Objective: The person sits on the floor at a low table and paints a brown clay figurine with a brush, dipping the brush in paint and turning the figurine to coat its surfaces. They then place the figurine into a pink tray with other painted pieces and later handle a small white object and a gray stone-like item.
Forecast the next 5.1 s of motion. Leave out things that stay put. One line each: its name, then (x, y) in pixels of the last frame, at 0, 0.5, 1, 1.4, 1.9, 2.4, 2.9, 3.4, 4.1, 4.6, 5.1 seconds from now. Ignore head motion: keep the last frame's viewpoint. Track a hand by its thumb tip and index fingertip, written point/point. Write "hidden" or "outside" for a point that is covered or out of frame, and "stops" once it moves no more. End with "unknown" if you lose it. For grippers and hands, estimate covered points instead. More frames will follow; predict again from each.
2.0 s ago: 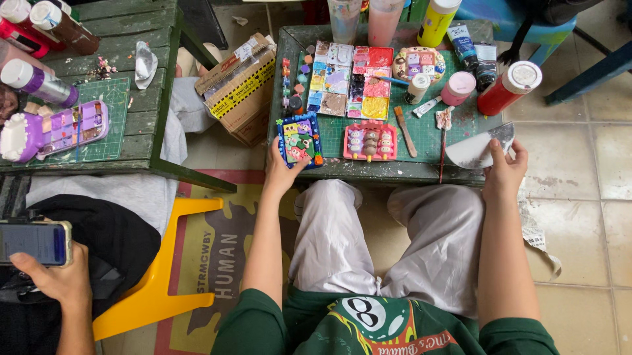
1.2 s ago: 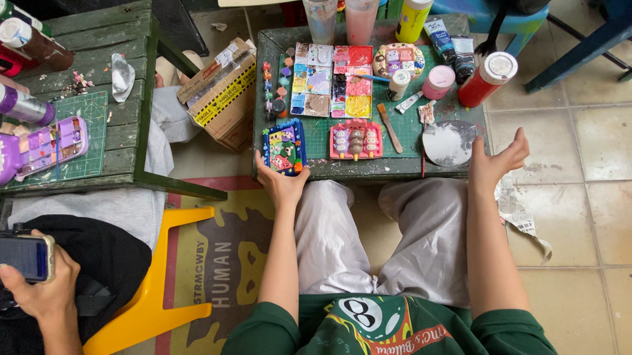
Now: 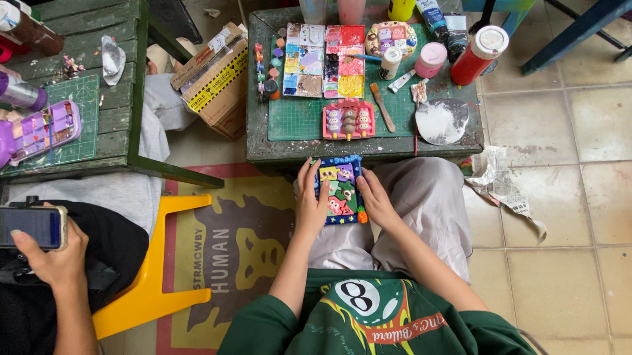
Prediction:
blue cartoon puzzle frame: (341, 190) (342, 191) (346, 192) (346, 192) (346, 192) (345, 191) (345, 191) (344, 190) (345, 188) (336, 178) (290, 122)
yellow and white clay puzzle piece: (328, 175) (332, 174) (337, 171) (335, 173) (333, 173) (334, 170) (335, 170) (336, 173) (332, 170) (297, 168) (305, 171)
left hand: (327, 181)/(318, 162) (328, 181)/(324, 165) (330, 179)/(327, 164) (330, 178)/(328, 164) (329, 178)/(328, 165) (329, 174)/(328, 164) (327, 174)/(327, 162) (331, 175)/(328, 172) (323, 173)/(326, 168) (284, 174)/(293, 164) (288, 167)/(301, 159)
right hand: (358, 177)/(352, 166) (339, 182)/(335, 166) (335, 179)/(336, 166) (337, 179)/(338, 168) (339, 181)/(340, 177) (339, 177)/(344, 170) (342, 174)/(347, 170) (351, 181)/(347, 165) (368, 160)/(369, 148) (358, 171)/(359, 155) (304, 110)/(314, 97)

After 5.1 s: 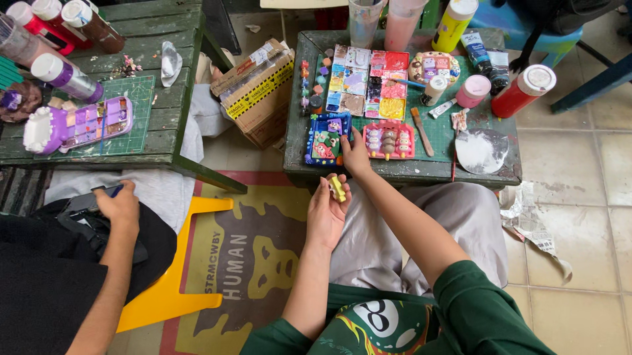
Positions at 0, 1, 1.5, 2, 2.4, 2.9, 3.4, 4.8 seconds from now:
gray sandpaper disc: (481, 151) (471, 152) (488, 157) (492, 250) (512, 275) (499, 286) (462, 259) (449, 245)
yellow and white clay puzzle piece: (337, 187) (371, 201) (378, 205) (413, 204) (423, 225) (424, 231) (424, 232) (420, 236)
left hand: (320, 182)/(333, 176) (371, 189)/(379, 194) (380, 189)/(387, 200) (425, 203)/(425, 216) (420, 209)/(435, 224) (416, 210)/(438, 226) (414, 215)/(437, 222) (411, 217)/(434, 224)
right hand: (339, 128)/(349, 117) (451, 147)/(510, 131) (474, 151)/(503, 142) (496, 252)/(494, 196) (510, 258)/(523, 246) (463, 271)/(478, 257) (446, 260)/(439, 242) (447, 258)/(437, 241)

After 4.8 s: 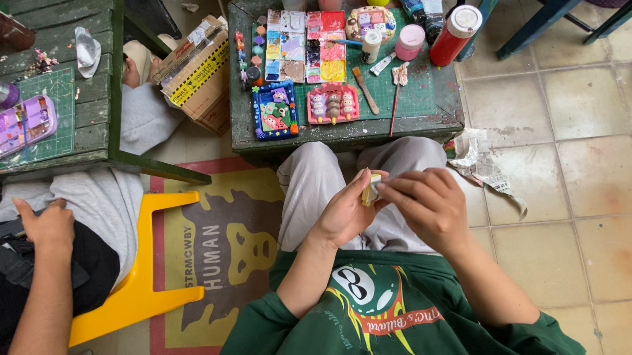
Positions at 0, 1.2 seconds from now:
gray sandpaper disc: (383, 186) (430, 204)
right hand: (393, 204)/(379, 188) (424, 191)/(429, 177)

